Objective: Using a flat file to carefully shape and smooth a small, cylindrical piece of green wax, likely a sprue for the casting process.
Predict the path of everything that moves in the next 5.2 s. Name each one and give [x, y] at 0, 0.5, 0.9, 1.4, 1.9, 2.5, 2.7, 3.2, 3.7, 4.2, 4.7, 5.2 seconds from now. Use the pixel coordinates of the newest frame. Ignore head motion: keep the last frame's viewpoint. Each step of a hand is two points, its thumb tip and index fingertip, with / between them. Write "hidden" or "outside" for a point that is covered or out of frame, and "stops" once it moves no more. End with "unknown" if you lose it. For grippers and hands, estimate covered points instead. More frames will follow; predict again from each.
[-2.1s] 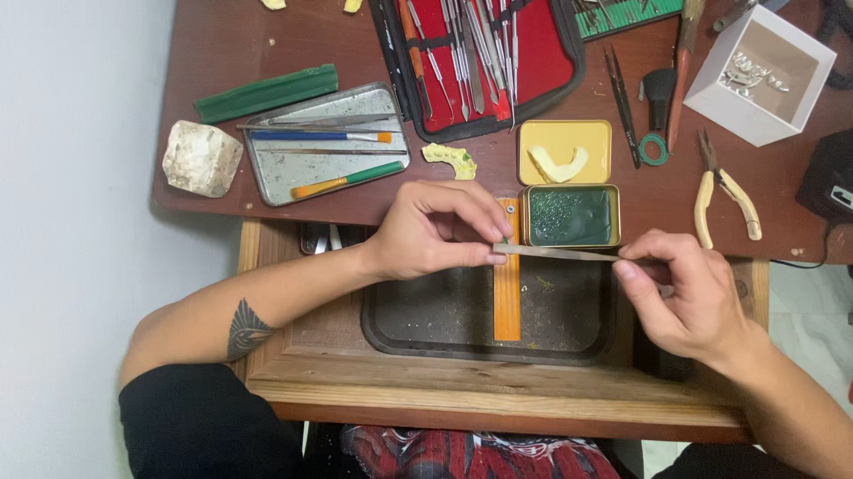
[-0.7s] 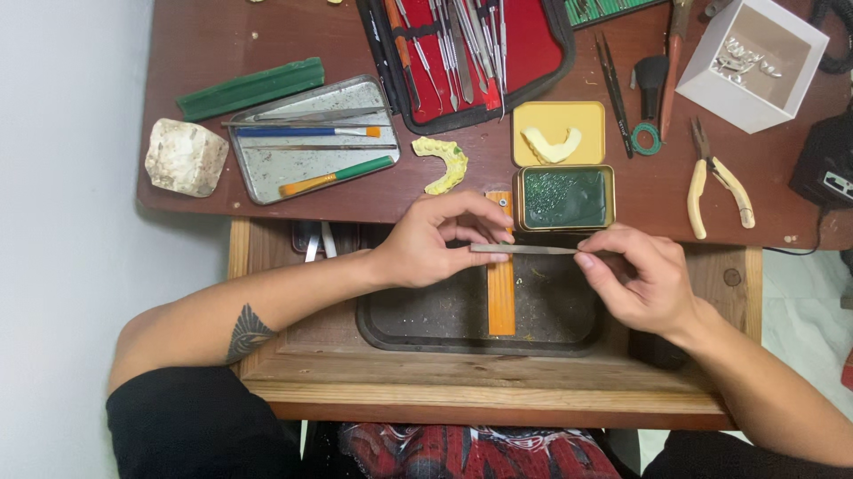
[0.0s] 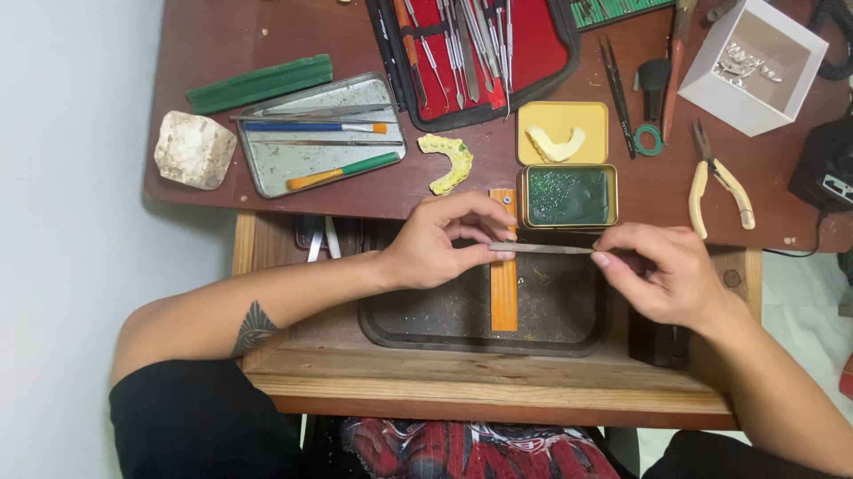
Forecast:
flat metal file: [560, 250] [545, 252] [584, 242] [571, 249] [561, 256] [554, 255] [578, 250] [584, 250] [556, 254] [565, 254] [564, 252] [549, 252]
left hand: [505, 255]/[511, 227] [517, 258]/[519, 214] [509, 260]/[508, 248] [512, 264]/[504, 215] [515, 264]/[515, 200] [515, 264]/[515, 215] [511, 263]/[504, 220] [512, 263]/[503, 216] [512, 265]/[504, 219] [512, 265]/[504, 221] [510, 264]/[497, 223] [511, 265]/[497, 220]
right hand: [600, 258]/[603, 250] [580, 255]/[576, 250] [621, 245]/[637, 240] [606, 252]/[619, 250] [592, 265]/[601, 258] [583, 265]/[592, 258] [611, 254]/[622, 249] [621, 253]/[635, 253] [587, 263]/[601, 261] [597, 260]/[611, 258] [597, 264]/[610, 257] [577, 259]/[591, 259]

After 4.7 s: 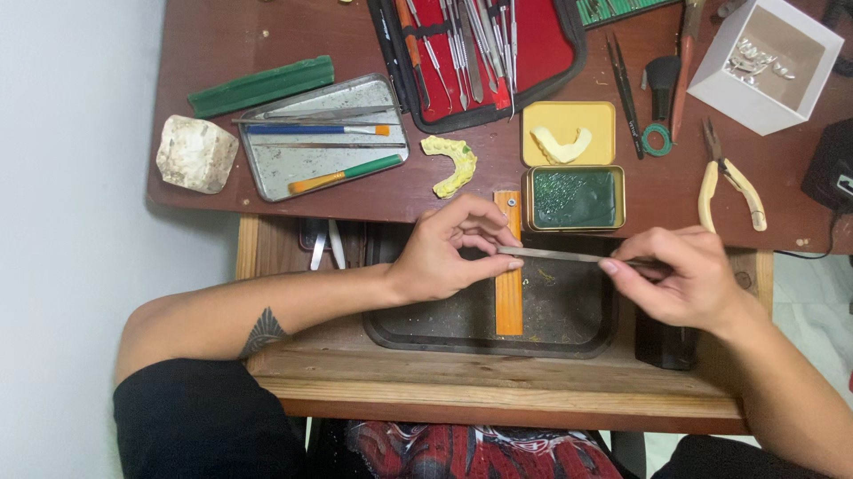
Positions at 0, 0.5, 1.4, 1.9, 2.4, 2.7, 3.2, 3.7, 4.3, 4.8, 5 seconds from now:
flat metal file: [570, 255] [556, 256] [572, 256] [569, 259] [554, 260] [591, 269] [597, 258] [570, 257] [586, 255] [566, 258] [565, 257]
left hand: [516, 269]/[503, 227] [517, 269]/[503, 225] [516, 268]/[503, 224] [514, 270]/[501, 228] [516, 271]/[501, 232] [511, 267]/[502, 230] [520, 268]/[513, 254] [517, 272]/[508, 245] [522, 273]/[512, 249] stops
right hand: [605, 268]/[618, 261] [584, 263]/[598, 263] [607, 260]/[621, 262] [601, 266]/[622, 269] [582, 268]/[601, 270] [619, 277]/[633, 261] [625, 268]/[630, 262] [591, 258]/[607, 261] [610, 250]/[627, 256] [586, 257]/[601, 261] [584, 257]/[600, 263]

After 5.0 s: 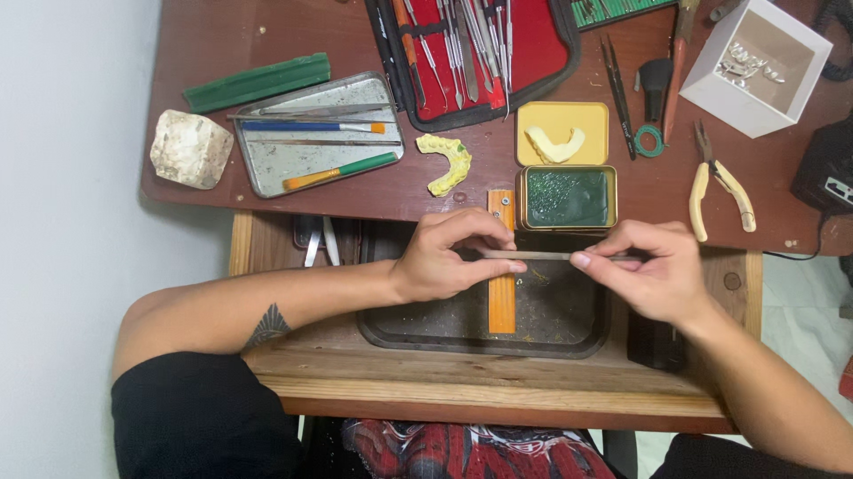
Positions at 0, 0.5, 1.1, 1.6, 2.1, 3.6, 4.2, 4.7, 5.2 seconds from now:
flat metal file: [558, 255] [576, 255] [590, 250] [588, 251] [581, 255] [575, 249] [563, 254] [574, 252] [559, 251]
left hand: [521, 271]/[511, 245] [519, 273]/[506, 248] [508, 264]/[502, 235] [518, 268]/[506, 258] [511, 270]/[496, 236] stops
right hand: [577, 255]/[593, 262] [597, 252]/[616, 258] [613, 251]/[626, 253] [609, 252]/[625, 256] [601, 254]/[616, 256] [598, 250]/[610, 251] [582, 255]/[596, 259] [595, 252]/[613, 260] [578, 249]/[592, 257]

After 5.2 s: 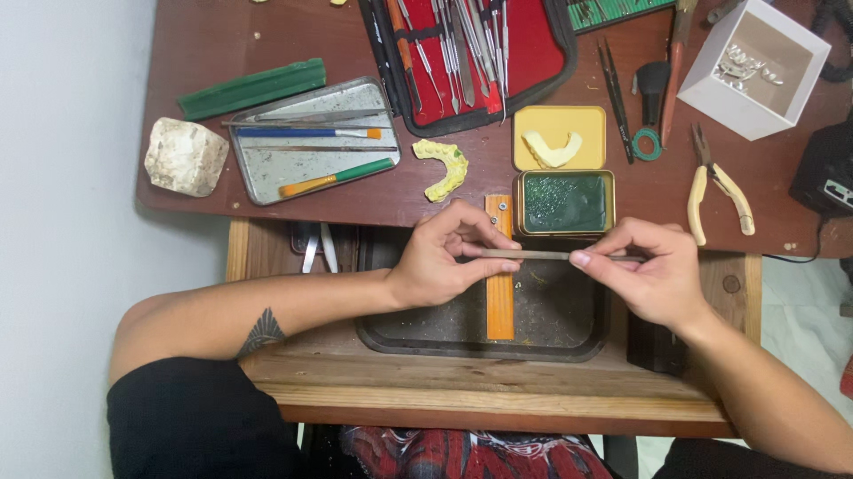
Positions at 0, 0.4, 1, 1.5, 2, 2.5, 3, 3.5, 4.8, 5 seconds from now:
flat metal file: [557, 255] [603, 241] [577, 262] [563, 257] [598, 243] [574, 265] [562, 265] [595, 248] [562, 258] [577, 261]
left hand: [510, 272]/[497, 239] [516, 270]/[514, 258] [507, 267]/[491, 240] [511, 271]/[498, 233] [509, 272]/[491, 246] [510, 272]/[499, 248] [514, 278]/[500, 249] [510, 273]/[499, 246] [515, 276]/[497, 229] [510, 275]/[490, 232]
right hand: [577, 254]/[590, 262] [627, 244]/[647, 246] [599, 260]/[613, 262] [583, 256]/[597, 262] [621, 247]/[638, 247] [593, 264]/[610, 266] [582, 263]/[601, 270] [620, 250]/[637, 254] [582, 258]/[596, 264] [595, 259]/[617, 268]

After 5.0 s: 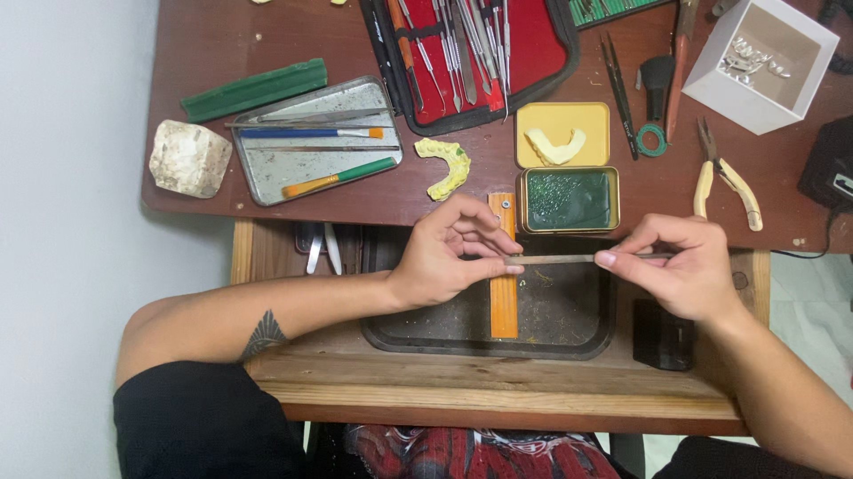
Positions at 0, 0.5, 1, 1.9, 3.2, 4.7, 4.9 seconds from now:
flat metal file: [581, 258] [561, 257] [584, 259] [580, 258] [608, 248] [589, 270] [578, 271]
left hand: [514, 273]/[493, 230] [518, 275]/[498, 228] [513, 274]/[494, 231] [511, 274]/[496, 240] [516, 280]/[509, 266] [519, 282]/[482, 258] [519, 283]/[483, 256]
right hand: [600, 256]/[622, 265] [580, 257]/[596, 265] [604, 258]/[623, 264] [599, 257]/[617, 263] [625, 249]/[651, 261] [613, 268]/[635, 273] [601, 271]/[623, 276]

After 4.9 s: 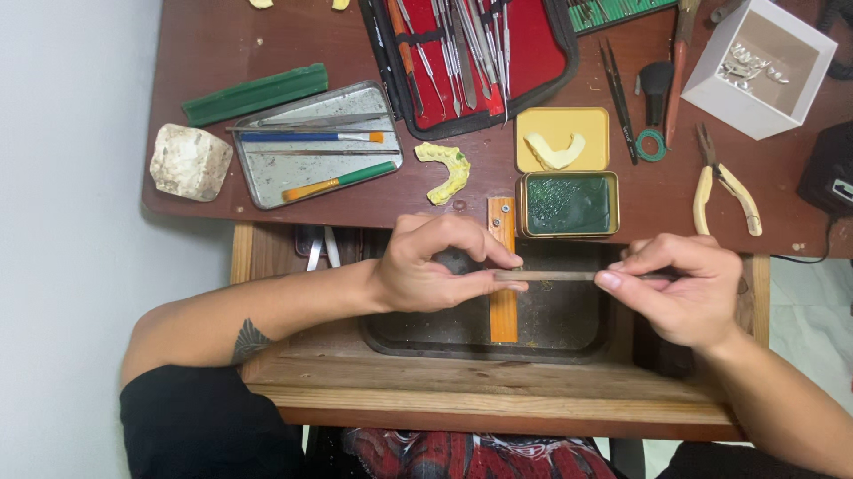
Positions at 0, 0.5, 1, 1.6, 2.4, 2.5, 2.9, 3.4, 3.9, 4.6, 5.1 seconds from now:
flat metal file: [577, 275] [571, 273] [588, 277] [595, 271] [569, 279] [580, 277] [590, 276] [583, 278] [607, 257] [585, 276] [583, 279]
left hand: [518, 288]/[481, 261] [522, 291]/[488, 262] [513, 278]/[485, 263] [521, 290]/[490, 263] [524, 292]/[500, 261] [521, 292]/[489, 262] [510, 276]/[480, 257] [510, 284]/[478, 270] [515, 282]/[501, 257] [513, 268]/[493, 268] [516, 280]/[501, 260]
right hand: [600, 275]/[622, 281] [591, 274]/[607, 274] [610, 276]/[632, 281] [619, 272]/[641, 278] [592, 282]/[617, 281] [602, 279]/[627, 280] [614, 277]/[632, 280] [602, 278]/[618, 278] [624, 263]/[644, 268] [607, 276]/[626, 276] [606, 279]/[629, 280]

